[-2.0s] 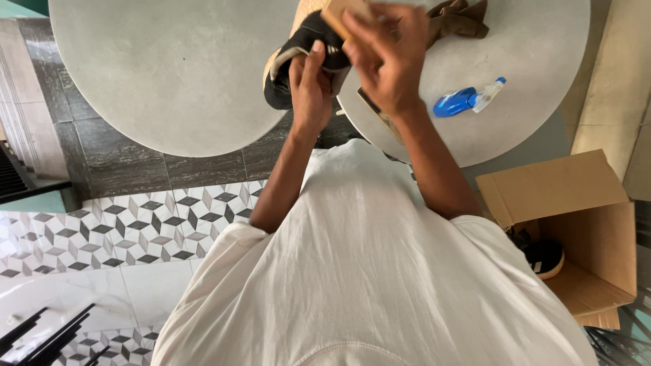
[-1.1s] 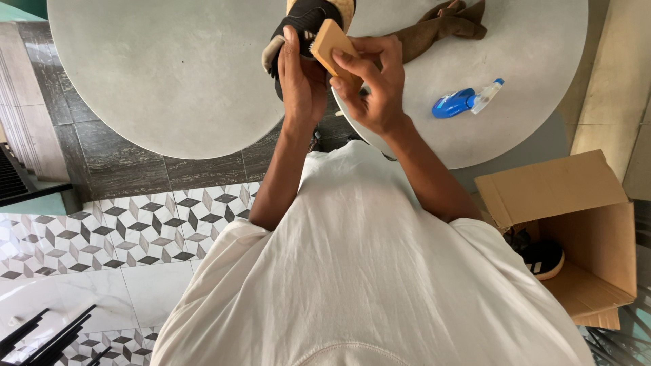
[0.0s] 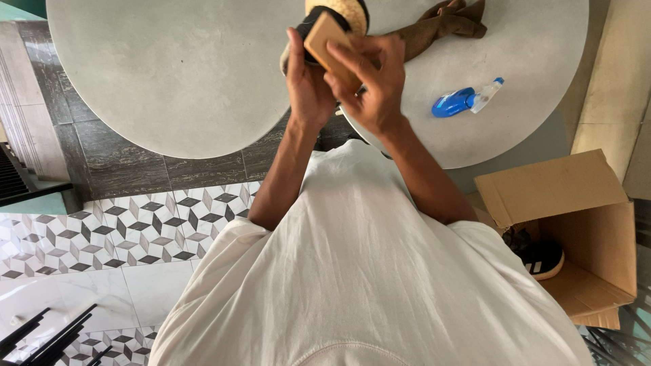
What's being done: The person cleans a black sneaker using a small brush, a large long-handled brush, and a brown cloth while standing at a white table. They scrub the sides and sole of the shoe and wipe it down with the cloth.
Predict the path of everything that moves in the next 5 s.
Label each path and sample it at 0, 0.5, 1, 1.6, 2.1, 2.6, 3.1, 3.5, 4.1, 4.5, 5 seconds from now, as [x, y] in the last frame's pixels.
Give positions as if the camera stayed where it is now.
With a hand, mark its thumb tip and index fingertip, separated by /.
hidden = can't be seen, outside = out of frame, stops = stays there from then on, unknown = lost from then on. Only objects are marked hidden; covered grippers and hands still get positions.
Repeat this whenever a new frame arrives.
black sneaker with white stripes: [321, 28] [319, 39] [320, 47] [314, 40] [314, 41] [316, 44] [316, 49] [321, 49] [309, 40] [319, 44] [317, 42]
small wooden brush: [333, 48] [343, 31] [354, 26] [338, 44] [338, 39] [342, 32] [339, 26] [354, 22] [333, 25] [356, 19] [360, 20]
left hand: [287, 36]/[333, 27] [300, 38]/[338, 29] [311, 44]/[353, 39] [287, 47]/[336, 29] [286, 46]/[342, 50] [288, 41]/[341, 37] [285, 46]/[331, 25] [287, 48]/[332, 30] [289, 38]/[321, 18] [284, 40]/[326, 20] [284, 43]/[333, 23]
right hand: [323, 73]/[332, 41] [335, 59]/[346, 29] [345, 40]/[356, 15] [335, 70]/[342, 44] [333, 65]/[343, 38] [338, 58]/[348, 30] [337, 46]/[344, 19] [340, 36]/[353, 7] [328, 49]/[335, 21] [339, 25]/outside [342, 20]/outside

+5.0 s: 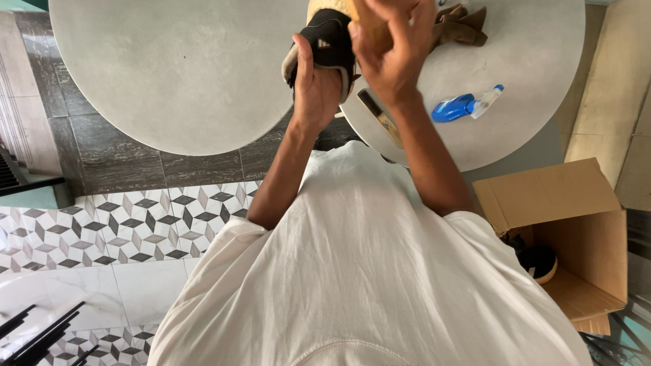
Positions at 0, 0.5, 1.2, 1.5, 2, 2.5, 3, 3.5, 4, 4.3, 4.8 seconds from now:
black sneaker with white stripes: [325, 43] [321, 42] [310, 32] [310, 38] [314, 30] [314, 32] [309, 37] [325, 51] [319, 42] [328, 46] [327, 55]
small wooden brush: [370, 22] [358, 23] [338, 49] [345, 41] [330, 57] [330, 61] [342, 50] [341, 27] [359, 55] [371, 37] [357, 34]
left hand: [292, 42]/[342, 25] [283, 43]/[347, 31] [274, 44]/[336, 30] [277, 41]/[342, 39] [271, 44]/[333, 37] [281, 36]/[317, 27] [257, 24]/[305, 6] [292, 31]/[337, 15] [259, 29]/[299, 16] [274, 33]/[331, 20] [311, 45]/[345, 46]
right hand: [353, 22]/outside [356, 30]/[358, 1] [328, 69]/[332, 39] [334, 61]/[343, 29] [320, 74]/[325, 49] [319, 82]/[327, 53] [331, 66]/[341, 44] [328, 37]/[339, 12] [355, 70]/[365, 49] [374, 53]/[377, 27] [362, 44]/[356, 24]

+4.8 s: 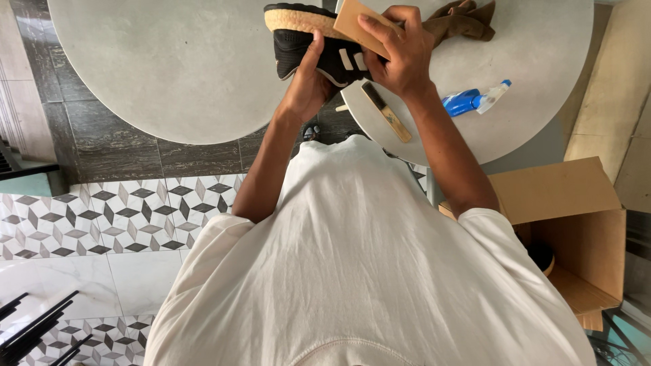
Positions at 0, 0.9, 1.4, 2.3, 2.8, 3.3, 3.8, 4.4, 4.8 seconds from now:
black sneaker with white stripes: [331, 46] [324, 42] [322, 40] [298, 46] [304, 45] [308, 33] [328, 32] [327, 32] [333, 32]
small wooden brush: [362, 25] [372, 15] [363, 21] [330, 38] [344, 26] [342, 34] [381, 11] [373, 17] [401, 16]
left hand: [315, 35]/[349, 37] [287, 52]/[342, 34] [285, 50]/[337, 29] [293, 48]/[348, 49] [299, 45]/[353, 52] [298, 43]/[355, 48] [282, 38]/[349, 27] [285, 39]/[349, 24] [289, 42]/[352, 18]
right hand: [367, 36]/[362, 15] [369, 38]/[376, 10] [359, 44]/[359, 22] [333, 56]/[325, 42] [345, 47]/[337, 29] [340, 57]/[340, 32] [374, 31]/[385, 8] [366, 38]/[379, 13] [390, 22]/outside

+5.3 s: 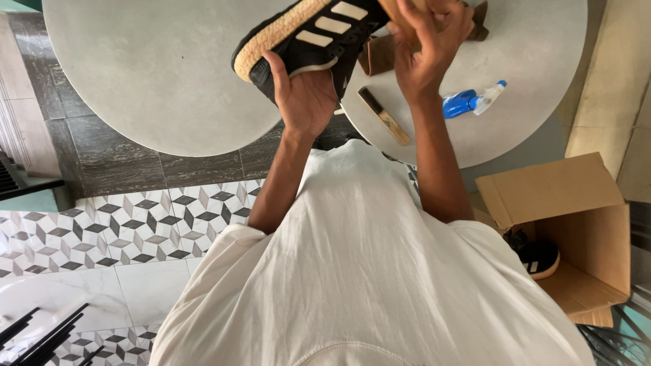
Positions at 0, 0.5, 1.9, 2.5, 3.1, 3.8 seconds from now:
black sneaker with white stripes: [317, 39] [314, 41] [311, 53] [304, 62] [318, 57] [319, 50]
small wooden brush: [399, 14] [390, 20] [402, 23] [418, 101] stops
long-handled wooden brush: [384, 116] [384, 116] [384, 116] [384, 116] [397, 100] [382, 108]
left hand: [264, 55]/[325, 26] [263, 60]/[316, 34] [262, 68]/[317, 50] [242, 77]/[290, 60] [252, 73]/[302, 55] [247, 73]/[289, 51]
right hand: [387, 23]/outside [374, 26]/[390, 4] [398, 36]/[410, 17] [429, 89]/[429, 95] [401, 120]/[417, 111] [393, 126]/[401, 120]

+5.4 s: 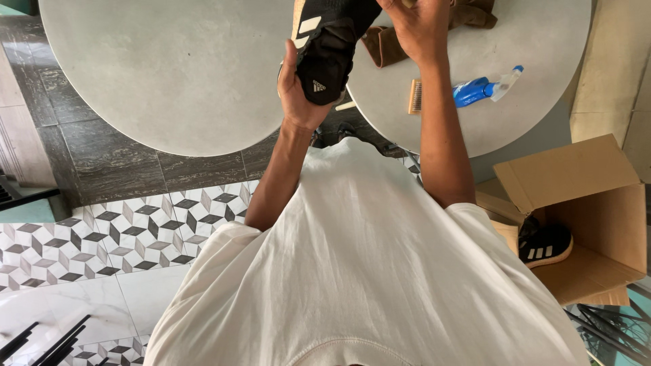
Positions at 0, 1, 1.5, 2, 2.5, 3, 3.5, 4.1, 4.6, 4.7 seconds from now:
black sneaker with white stripes: [325, 41] [305, 56] [303, 57] [302, 52] [297, 52] [282, 65] [279, 71] [276, 50] [275, 31] [277, 29]
long-handled wooden brush: hidden [329, 17] [343, 13] outside outside [345, 17] [331, 29] outside [321, 23] [324, 28]
left hand: [282, 46]/[333, 42] [251, 60]/[312, 39] [255, 61]/[319, 43] [245, 64]/[313, 44] [240, 70]/[302, 44] [294, 80]/[313, 63] [325, 87]/[322, 81] [290, 84]/[301, 58] [226, 37]/[266, 14] [228, 34]/[268, 11]
right hand: outside/[389, 5] [360, 19]/[387, 3] [359, 30]/[389, 13] [401, 3]/outside [403, 1]/outside [362, 23]/[394, 19] [362, 33]/[392, 12] [370, 4]/outside [344, 52]/[342, 63] [343, 63]/[332, 65]

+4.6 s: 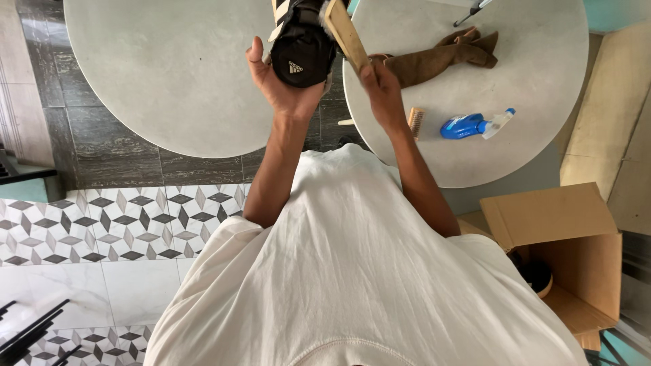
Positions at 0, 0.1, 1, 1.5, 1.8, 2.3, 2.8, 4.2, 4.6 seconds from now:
black sneaker with white stripes: [302, 41] [304, 38] [318, 43] [333, 50] [332, 53] [334, 55] [330, 53] [326, 50] [335, 52]
long-handled wooden brush: [348, 39] [350, 43] [369, 51] [401, 46] [393, 19] [393, 23] [407, 28] [398, 45] [422, 20]
left hand: [254, 41]/[296, 23] [256, 37]/[298, 21] [275, 35]/[320, 26] [326, 68]/[346, 55] [335, 76]/[351, 61] [332, 86]/[346, 64] [338, 92]/[353, 62] [329, 98]/[341, 57] [331, 103]/[343, 53]
right hand: [364, 67]/[359, 78] [362, 78]/[350, 79] [378, 93]/[370, 100] [456, 15]/[463, 29] [416, 29]/[439, 11] [411, 35]/[436, 19] [425, 33]/[452, 21] [419, 44]/[451, 25] [438, 28]/[462, 16]

